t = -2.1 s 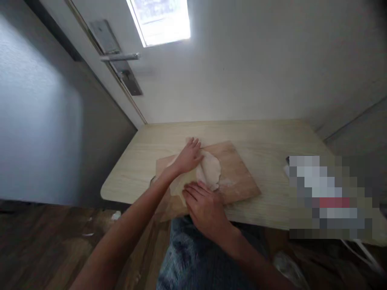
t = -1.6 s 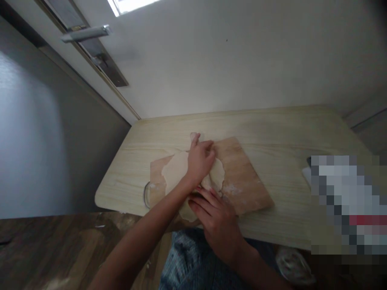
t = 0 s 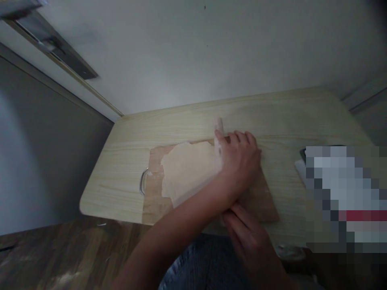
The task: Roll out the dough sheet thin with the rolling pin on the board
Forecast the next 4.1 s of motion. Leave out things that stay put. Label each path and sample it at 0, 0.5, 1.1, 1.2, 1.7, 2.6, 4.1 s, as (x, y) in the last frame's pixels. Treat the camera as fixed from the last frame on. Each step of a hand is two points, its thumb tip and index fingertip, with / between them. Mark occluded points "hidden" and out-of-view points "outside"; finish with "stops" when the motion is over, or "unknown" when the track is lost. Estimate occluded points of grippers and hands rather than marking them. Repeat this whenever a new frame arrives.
wooden rolling pin: (226, 176) (225, 182) (195, 169) (195, 166) (201, 169) (200, 169) (212, 218)
wooden cutting board with metal handle: (208, 182) (208, 182) (198, 185) (193, 185) (198, 177) stops
pale dough sheet: (195, 173) (195, 173) (190, 172) (187, 170) (196, 159) (193, 164) (193, 164)
left hand: (258, 149)/(246, 139) (254, 145)/(251, 135) (203, 168)/(212, 142) (209, 166)/(226, 146) (186, 164)/(185, 149) (184, 155)/(177, 139) (194, 248)/(190, 214)
right hand: (230, 223)/(214, 209) (227, 226)/(211, 210) (240, 237)/(253, 209) (226, 263)/(235, 234) (213, 155)/(216, 131) (203, 146)/(205, 129) (226, 226)/(223, 199)

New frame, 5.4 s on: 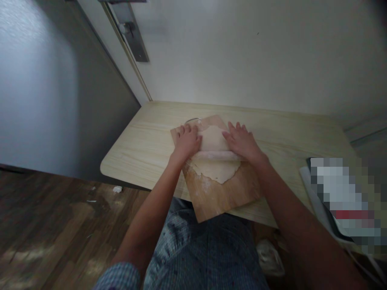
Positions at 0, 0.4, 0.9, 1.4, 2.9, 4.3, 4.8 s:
wooden rolling pin: (219, 155) (223, 175) (222, 168) (223, 176) (216, 154) (218, 154) (217, 146)
left hand: (200, 136)/(195, 127) (208, 168)/(202, 151) (208, 160)/(200, 143) (207, 165)/(200, 148) (200, 131)/(193, 121) (213, 150)/(207, 141) (214, 130)/(210, 120)
right hand: (224, 133)/(229, 124) (226, 169)/(227, 153) (222, 157)/(223, 142) (223, 169)/(225, 155) (215, 130)/(221, 119) (220, 140)/(220, 135) (219, 129)/(219, 118)

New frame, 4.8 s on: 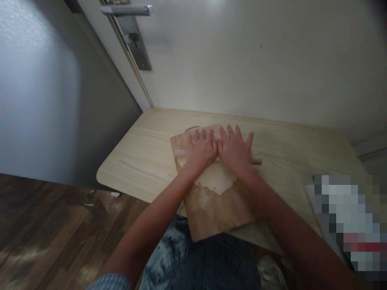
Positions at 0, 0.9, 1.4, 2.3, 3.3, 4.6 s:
wooden rolling pin: (218, 158) (217, 156) (216, 164) (216, 163) (217, 140) (217, 149)
left hand: (215, 141)/(211, 130) (212, 141)/(208, 141) (210, 153)/(208, 149) (211, 155)/(208, 154) (214, 120)/(211, 123) (215, 143)/(213, 132)
right hand: (220, 140)/(220, 129) (219, 143)/(218, 143) (217, 162)/(214, 153) (216, 159)/(214, 151) (220, 121)/(219, 116) (218, 139)/(217, 131)

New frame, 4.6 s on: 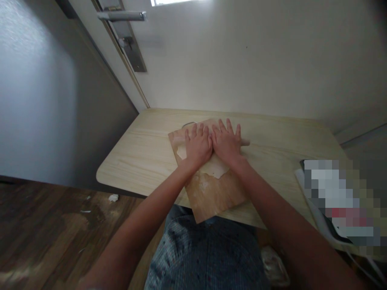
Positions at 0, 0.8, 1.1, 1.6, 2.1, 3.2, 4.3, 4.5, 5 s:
wooden rolling pin: (213, 143) (213, 129) (214, 128) (214, 125) (213, 126) (205, 129) (205, 125) stops
left hand: (210, 137)/(208, 128) (209, 109)/(206, 109) (209, 105)/(208, 109) (213, 101)/(214, 104) (209, 106)/(207, 110) (189, 121)/(186, 126) (190, 114)/(187, 120) (190, 113)/(187, 118) (189, 117)/(187, 121)
right hand: (213, 133)/(212, 127) (214, 109)/(214, 113) (215, 104)/(213, 109) (219, 99)/(217, 106) (217, 104)/(215, 109) (217, 123)/(219, 124) (216, 112)/(216, 113) (216, 110)/(216, 111) (218, 116)/(218, 117)

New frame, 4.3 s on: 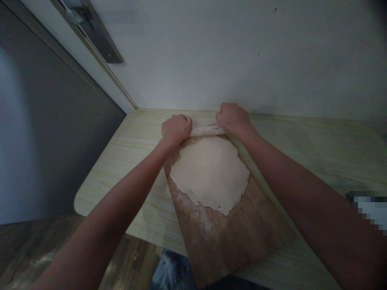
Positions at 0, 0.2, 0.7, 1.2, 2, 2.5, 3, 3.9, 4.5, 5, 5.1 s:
wooden rolling pin: (207, 130) (206, 129) (206, 132) (206, 143) (206, 137) (205, 132) (205, 129) (204, 137) (194, 153) (192, 164) (192, 163)
left hand: (187, 118)/(183, 124) (186, 117)/(183, 122) (185, 123)/(183, 127) (186, 140)/(183, 141) (187, 130)/(183, 135) (186, 122)/(183, 129) (186, 117)/(181, 123) (186, 134)/(184, 138) (170, 150)/(169, 155) (174, 159)/(175, 149) (174, 156)/(175, 146)
right hand: (221, 114)/(221, 114) (220, 111)/(220, 111) (223, 120)/(223, 120) (226, 136)/(228, 131) (222, 127)/(224, 123) (219, 119)/(221, 116) (218, 115)/(219, 113) (221, 129)/(223, 130) (213, 157)/(214, 148) (200, 166)/(201, 150) (198, 159)/(200, 144)

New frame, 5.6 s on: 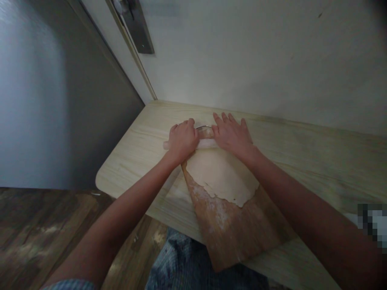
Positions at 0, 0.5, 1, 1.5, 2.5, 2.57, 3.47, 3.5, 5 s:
wooden rolling pin: (206, 143) (206, 136) (206, 144) (203, 162) (205, 140) (205, 138) (205, 135) (206, 136) (217, 183)
left hand: (193, 128)/(194, 125) (193, 118)/(193, 118) (194, 132)/(192, 135) (194, 166)/(190, 152) (218, 116)/(214, 116) (218, 114)/(213, 115) (215, 114)/(210, 119) (214, 115)/(210, 120) (209, 193)/(220, 176)
right hand: (213, 127)/(214, 115) (212, 112)/(216, 106) (214, 130)/(217, 129) (213, 166)/(213, 150) (220, 121)/(221, 109) (220, 119)/(222, 107) (220, 117)/(220, 118) (220, 118)/(220, 120) (242, 190)/(234, 181)

